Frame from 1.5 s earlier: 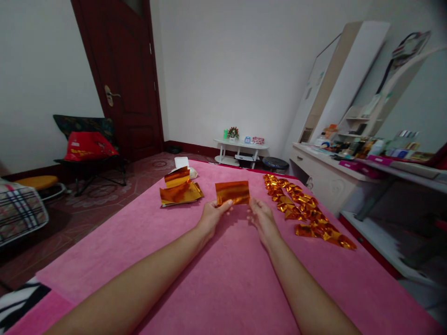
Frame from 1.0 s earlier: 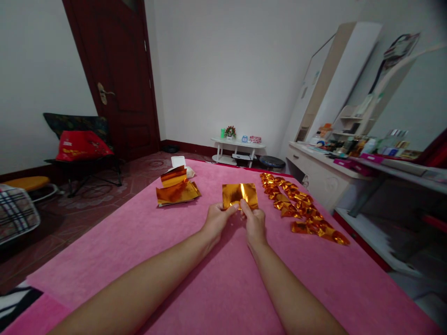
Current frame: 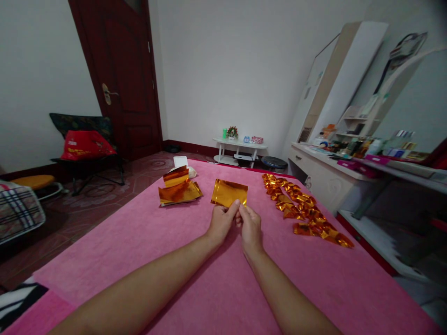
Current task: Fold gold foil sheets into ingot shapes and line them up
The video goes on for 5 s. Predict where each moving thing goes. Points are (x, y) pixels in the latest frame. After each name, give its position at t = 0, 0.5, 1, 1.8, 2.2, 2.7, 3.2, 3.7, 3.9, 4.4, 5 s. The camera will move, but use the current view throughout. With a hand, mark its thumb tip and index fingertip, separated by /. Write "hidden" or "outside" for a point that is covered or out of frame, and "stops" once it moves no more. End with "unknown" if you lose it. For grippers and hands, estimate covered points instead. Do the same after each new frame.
gold foil sheet with white backing: (230, 194) (254, 193) (246, 200) (233, 197) (238, 199) (235, 205) (239, 207) (236, 228) (234, 227) (232, 221) (232, 223)
left hand: (241, 202)/(239, 218) (212, 189)/(209, 204) (237, 202)/(236, 215) (237, 203)/(235, 209) (225, 197)/(221, 188) (229, 204)/(230, 194) (231, 216)/(232, 216) (220, 241)/(230, 237) (220, 238)/(232, 233) (224, 227)/(225, 234) (220, 228)/(214, 231)
right hand: (241, 205)/(239, 217) (266, 202)/(265, 212) (237, 204)/(239, 223) (246, 203)/(244, 216) (250, 203)/(247, 210) (248, 208)/(246, 205) (255, 217)/(244, 214) (257, 237)/(243, 228) (254, 244)/(239, 239) (246, 234)/(240, 240) (245, 235)/(250, 240)

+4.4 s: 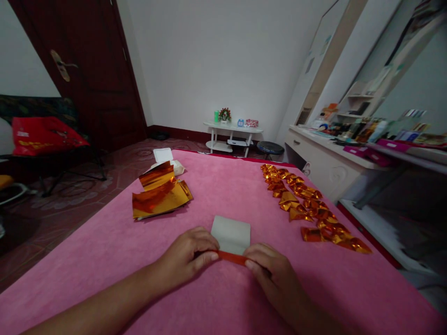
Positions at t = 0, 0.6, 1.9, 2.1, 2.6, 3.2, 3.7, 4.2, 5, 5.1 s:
gold foil sheet with white backing: (230, 240) (230, 238) (230, 213) (231, 213) (234, 211) (229, 215) (233, 215) stops
left hand: (220, 254)/(222, 260) (215, 247)/(207, 252) (228, 227)/(224, 223) (225, 224)/(221, 218) (227, 229)/(231, 210) (226, 225)/(225, 224) (228, 228)/(226, 227) (228, 229)/(226, 227) (226, 229)/(222, 227) (226, 229)/(222, 227)
right hand: (249, 259)/(242, 268) (247, 253)/(254, 262) (247, 221)/(247, 220) (247, 225)/(245, 220) (247, 224)/(244, 221) (249, 224)/(244, 219) (254, 222)/(250, 219) (257, 221)/(256, 221) stops

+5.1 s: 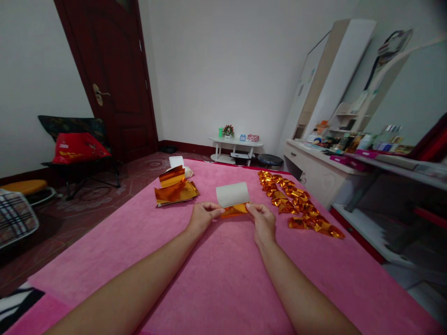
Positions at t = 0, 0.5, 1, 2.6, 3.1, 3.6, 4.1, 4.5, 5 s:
gold foil sheet with white backing: (233, 200) (233, 200) (233, 202) (229, 212) (227, 212) (229, 213) (223, 211) (233, 212) (231, 213)
left hand: (226, 210)/(223, 210) (227, 210)/(223, 212) (226, 210)/(219, 210) (221, 220)/(227, 218) (218, 222)/(226, 220) unknown
right hand: (249, 204)/(251, 206) (249, 204)/(251, 206) (248, 206)/(252, 208) (241, 220)/(239, 217) (239, 223)/(231, 216) (227, 237)/(236, 218) (229, 237)/(230, 216) (228, 237)/(236, 217) (195, 215)/(215, 199)

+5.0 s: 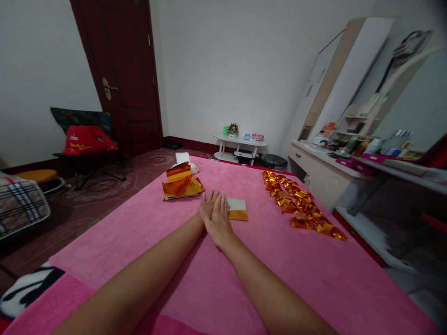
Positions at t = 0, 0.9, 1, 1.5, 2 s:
gold foil sheet with white backing: (235, 209) (227, 207) (232, 207) (236, 210) (232, 209)
left hand: (225, 207)/(225, 195) (261, 211)/(252, 196) (249, 212)/(243, 197) (227, 212)/(226, 198) (215, 196)/(217, 189)
right hand: (202, 209)/(221, 195) (231, 232)/(236, 211) (231, 231)/(239, 212) (202, 220)/(220, 200) (245, 207)/(253, 199)

